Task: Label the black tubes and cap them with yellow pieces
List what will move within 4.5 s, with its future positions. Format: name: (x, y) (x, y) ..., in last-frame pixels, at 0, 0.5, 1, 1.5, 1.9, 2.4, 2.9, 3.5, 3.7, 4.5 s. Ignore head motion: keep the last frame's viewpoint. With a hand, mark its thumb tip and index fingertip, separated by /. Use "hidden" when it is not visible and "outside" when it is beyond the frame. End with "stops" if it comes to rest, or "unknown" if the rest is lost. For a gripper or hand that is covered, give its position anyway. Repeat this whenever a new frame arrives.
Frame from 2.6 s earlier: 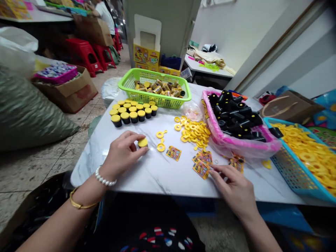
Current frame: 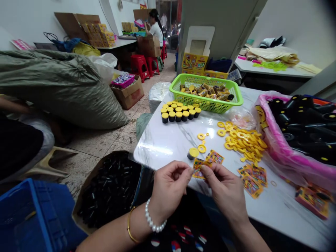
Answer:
black tube with yellow cap: (193, 153) (193, 153) (193, 153) (193, 153) (193, 153) (197, 157) (202, 157) (201, 159) (199, 157) (219, 116)
colorful printed label sleeve: (201, 168) (201, 171) (198, 167) (195, 166) (179, 162) (183, 155) (188, 157) (188, 157) (186, 154) (211, 116)
left hand: (193, 167)/(191, 171) (196, 170)/(194, 171) (194, 171)/(191, 173) (192, 171)/(192, 170) (178, 158)/(176, 161) (181, 151)/(180, 156) (186, 153)/(187, 157) (185, 153)/(184, 156) (186, 151)/(186, 156) (213, 111)/(209, 115)
right hand: (202, 166)/(204, 177) (203, 170)/(200, 175) (198, 173)/(197, 172) (196, 170)/(197, 174) (191, 160)/(189, 147) (203, 155)/(199, 149) (201, 159)/(203, 151) (200, 161)/(201, 152) (200, 161)/(201, 151) (222, 118)/(225, 107)

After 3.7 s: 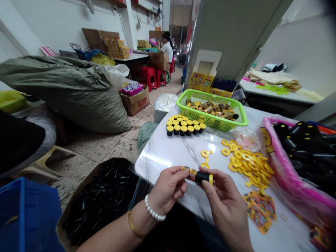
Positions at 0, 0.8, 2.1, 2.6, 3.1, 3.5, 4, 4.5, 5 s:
black tube with yellow cap: (203, 178) (227, 137) (213, 144) (213, 145) (216, 149) (216, 148) (210, 150) (209, 144) (224, 110)
colorful printed label sleeve: (191, 174) (218, 137) (212, 143) (211, 144) (214, 148) (213, 147) (209, 150) (208, 143) (223, 110)
left hand: (191, 171)/(190, 176) (221, 133)/(216, 135) (222, 150)/(219, 144) (222, 149)/(218, 145) (223, 156)/(219, 146) (223, 148)/(219, 147) (218, 140)/(210, 148) (219, 144)/(211, 147) (213, 139)/(208, 143)
right hand: (205, 184)/(206, 173) (229, 140)/(231, 130) (219, 152)/(220, 143) (218, 151)/(220, 146) (223, 150)/(220, 146) (223, 149)/(224, 149) (213, 152)/(214, 146) (212, 150)/(214, 142) (223, 112)/(227, 109)

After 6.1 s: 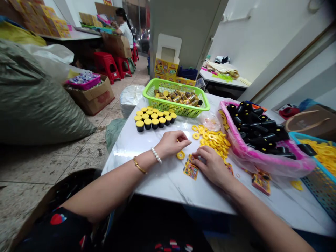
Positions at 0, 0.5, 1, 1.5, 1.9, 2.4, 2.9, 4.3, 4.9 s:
black tube with yellow cap: (140, 126) (140, 126) (140, 126) (140, 126) (140, 126) (140, 126) (140, 126) (159, 136) (165, 138)
colorful printed label sleeve: (192, 162) (192, 161) (179, 168) (173, 166) (173, 164) (162, 157) (130, 151) (149, 143) (160, 139)
left hand: (191, 143)/(188, 144) (191, 156)/(187, 153) (176, 164)/(175, 172) (170, 169)/(167, 173) (171, 170)/(169, 169) (157, 158)/(157, 160) (127, 150)/(128, 152) (143, 144)/(146, 143) (149, 135)/(147, 131)
right hand: (192, 159)/(194, 159) (195, 157)/(194, 159) (183, 167)/(179, 164) (174, 165)/(175, 168) (172, 167)/(172, 169) (159, 159)/(159, 161) (134, 143)/(137, 147) (157, 136)/(161, 134) (165, 146)/(168, 133)

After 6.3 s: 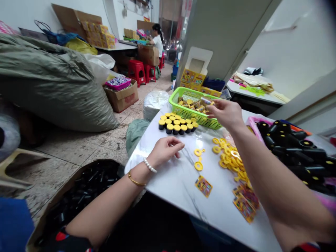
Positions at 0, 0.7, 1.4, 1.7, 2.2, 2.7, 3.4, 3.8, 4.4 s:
black tube with yellow cap: (183, 130) (183, 130) (183, 130) (183, 130) (183, 130) (183, 130) (184, 131) (186, 134) (183, 147)
colorful printed label sleeve: (204, 186) (204, 186) (201, 189) (195, 170) (186, 164) (187, 163) (176, 153) (174, 148) (174, 148)
yellow plastic ring wand: (198, 165) (209, 156) (214, 157) stops
left hand: (186, 145)/(182, 147) (186, 154)/(186, 155) (194, 164)/(192, 165) (199, 173)/(193, 171) (178, 161)/(177, 165) (186, 165)/(183, 166) (176, 148)/(176, 151) (171, 146)/(172, 147) (172, 146)/(173, 147)

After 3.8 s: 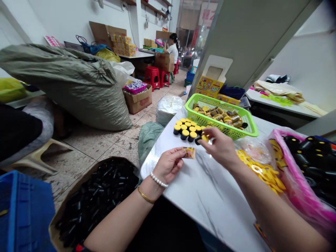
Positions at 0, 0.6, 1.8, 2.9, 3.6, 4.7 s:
black tube with yellow cap: (202, 140) (200, 153) (198, 161) (195, 159) hidden hidden
black tube with yellow cap: (177, 130) (177, 130) (177, 130) (177, 130) (177, 130) (207, 172)
colorful printed label sleeve: (189, 153) (189, 153) (196, 161) (194, 158) hidden hidden
left hand: (188, 151)/(188, 152) (189, 151)/(189, 151) (207, 169)/(205, 159) (202, 159)/(196, 159) (186, 141)/(179, 137) (207, 180)/(206, 169)
right hand: (201, 141)/(202, 135) (202, 153)/(204, 149) (209, 169)/(204, 161) (202, 156)/(201, 150) (238, 183)/(235, 174) (238, 196)/(236, 193)

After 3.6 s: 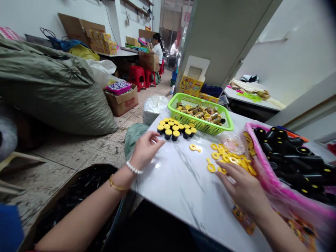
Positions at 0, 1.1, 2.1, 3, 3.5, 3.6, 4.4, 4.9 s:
black tube with yellow cap: (160, 130) (191, 172) (187, 174) (187, 174) (184, 181) (183, 181) (200, 166) (202, 172)
colorful printed label sleeve: hidden (215, 192) (203, 193) (176, 177) (176, 168) (176, 168) (188, 167) (189, 170)
left hand: (169, 143)/(163, 139) (191, 179)/(190, 169) (199, 198)/(194, 194) (176, 172)/(175, 177) (176, 165)/(174, 167) (176, 164)/(175, 166) (186, 164)/(185, 166) (192, 172)/(185, 155)
right hand: (219, 178)/(217, 170) (220, 191)/(219, 188) (205, 197)/(207, 197) (196, 168)/(195, 163) (186, 180)/(181, 171) (186, 184)/(181, 172) (203, 167)/(202, 162) (205, 175)/(204, 164)

